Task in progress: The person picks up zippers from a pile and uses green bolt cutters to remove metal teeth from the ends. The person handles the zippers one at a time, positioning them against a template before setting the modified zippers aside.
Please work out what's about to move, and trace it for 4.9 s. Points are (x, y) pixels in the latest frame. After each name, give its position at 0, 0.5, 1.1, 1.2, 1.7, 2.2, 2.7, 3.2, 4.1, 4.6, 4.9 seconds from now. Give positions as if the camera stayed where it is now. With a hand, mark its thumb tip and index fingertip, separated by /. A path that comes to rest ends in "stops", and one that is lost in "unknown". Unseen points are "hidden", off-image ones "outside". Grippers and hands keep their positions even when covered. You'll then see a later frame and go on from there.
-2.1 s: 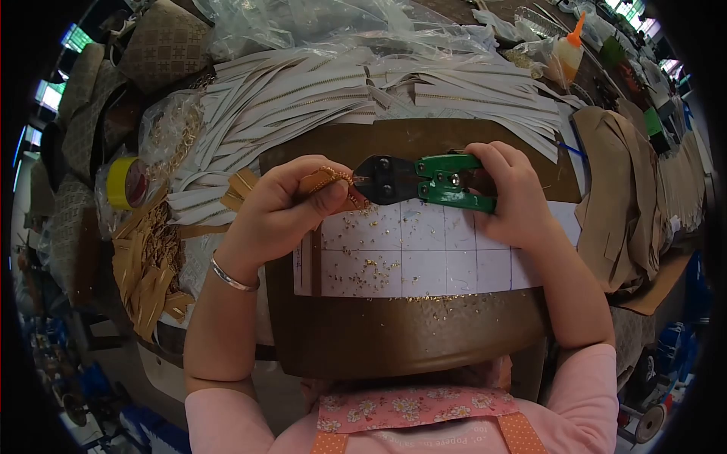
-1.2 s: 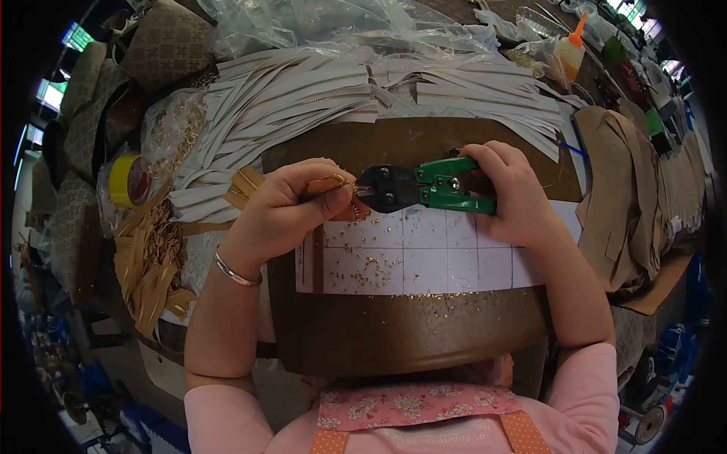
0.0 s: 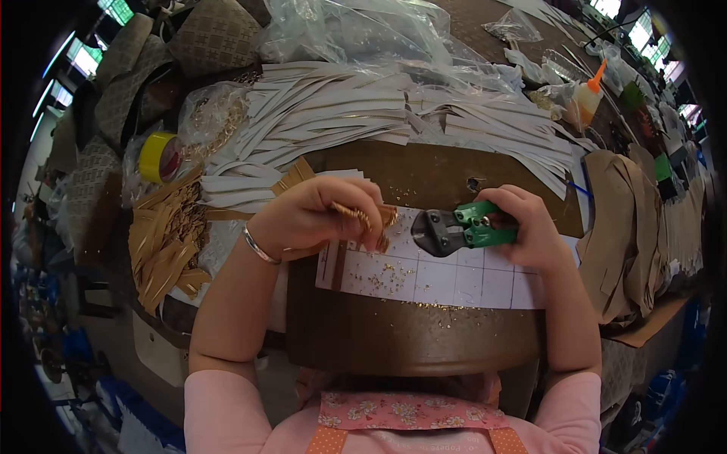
green bolt cutters: (463, 229) (467, 202) (456, 208) (457, 206) (463, 173) (455, 203) (442, 213) (436, 217) (435, 221) (442, 205) (438, 211)
bunch of tan zippers: (344, 210) (107, 231) (134, 247) (134, 247) hidden hidden hidden hidden hidden hidden hidden
bunch of tan zippers: (233, 215) (233, 215) (233, 215) (274, 232) (335, 166) (365, 199) (355, 205) (357, 207) (356, 210) (362, 212) (364, 216)
left hand: (363, 245)/(378, 237) (34, 169)/(65, 147) (203, 201)/(201, 184) (253, 230)/(267, 215) (330, 185)/(339, 168) (380, 217)/(398, 206) (376, 209)/(386, 216) (381, 217)/(382, 218) (380, 213)/(380, 224) (378, 216)/(385, 217) (378, 218)/(386, 216)
right hand: (498, 239)/(480, 204) (498, 230)/(492, 178) (481, 239)/(486, 183) (482, 233)/(487, 181) (484, 200)/(494, 165) (491, 204)/(491, 182) (483, 212)/(481, 188) (484, 220)/(479, 188) (482, 224)/(481, 205) (489, 212)/(483, 181) (490, 217)/(480, 183)

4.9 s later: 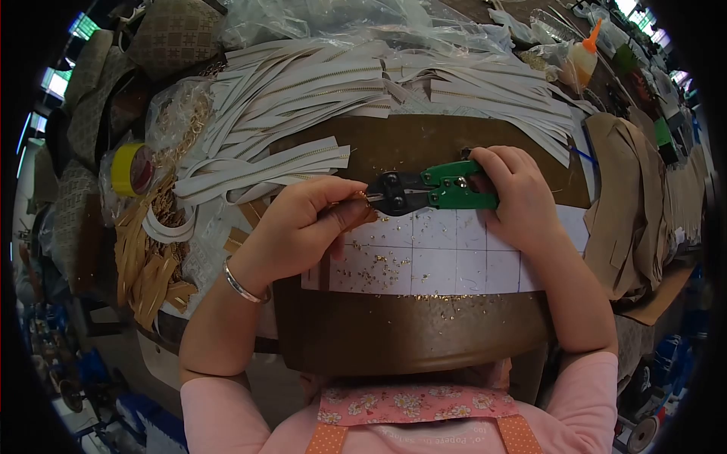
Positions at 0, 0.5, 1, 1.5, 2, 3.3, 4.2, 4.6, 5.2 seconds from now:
bunch of tan zippers: (338, 211) (344, 219) (345, 221) (347, 229) (343, 223) (352, 227) (350, 231) (350, 231) (340, 234)
left hand: (360, 207)/(370, 203) (359, 206)/(372, 205) (362, 209)/(371, 215) (361, 218)/(373, 224) (337, 226)/(351, 203) (355, 206)/(364, 205) (359, 201)/(361, 213) (350, 208)/(361, 206) (357, 199)/(372, 198)
right hand: (490, 192)/(475, 154) (487, 191)/(475, 154) (484, 194)/(474, 154) (481, 198)/(474, 170) (491, 185)/(485, 169) (487, 190)/(476, 156) (481, 195)/(474, 162) (480, 187)/(480, 167) (485, 192)/(475, 153)

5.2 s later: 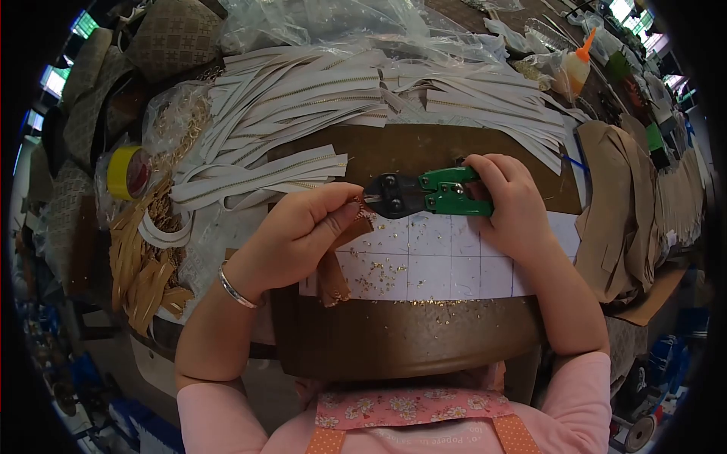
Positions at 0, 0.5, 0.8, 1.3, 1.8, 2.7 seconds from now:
green bolt cutters: (426, 193) (421, 202) (425, 214) (470, 159) (418, 155) hidden
bunch of tan zippers: (337, 242) (333, 244) (337, 247) (272, 194) (69, 234) (164, 287)
left hand: (356, 208)/(370, 207) (355, 214)/(363, 226) (354, 225)/(362, 237) (257, 232)/(263, 145) (59, 237)/(46, 221) (181, 345)/(177, 341)
right hand: (479, 200)/(470, 162) (476, 198)/(467, 165) (475, 211)/(470, 191) (493, 188)/(501, 133) (368, 202)/(347, 159) (147, 189)/(151, 173)

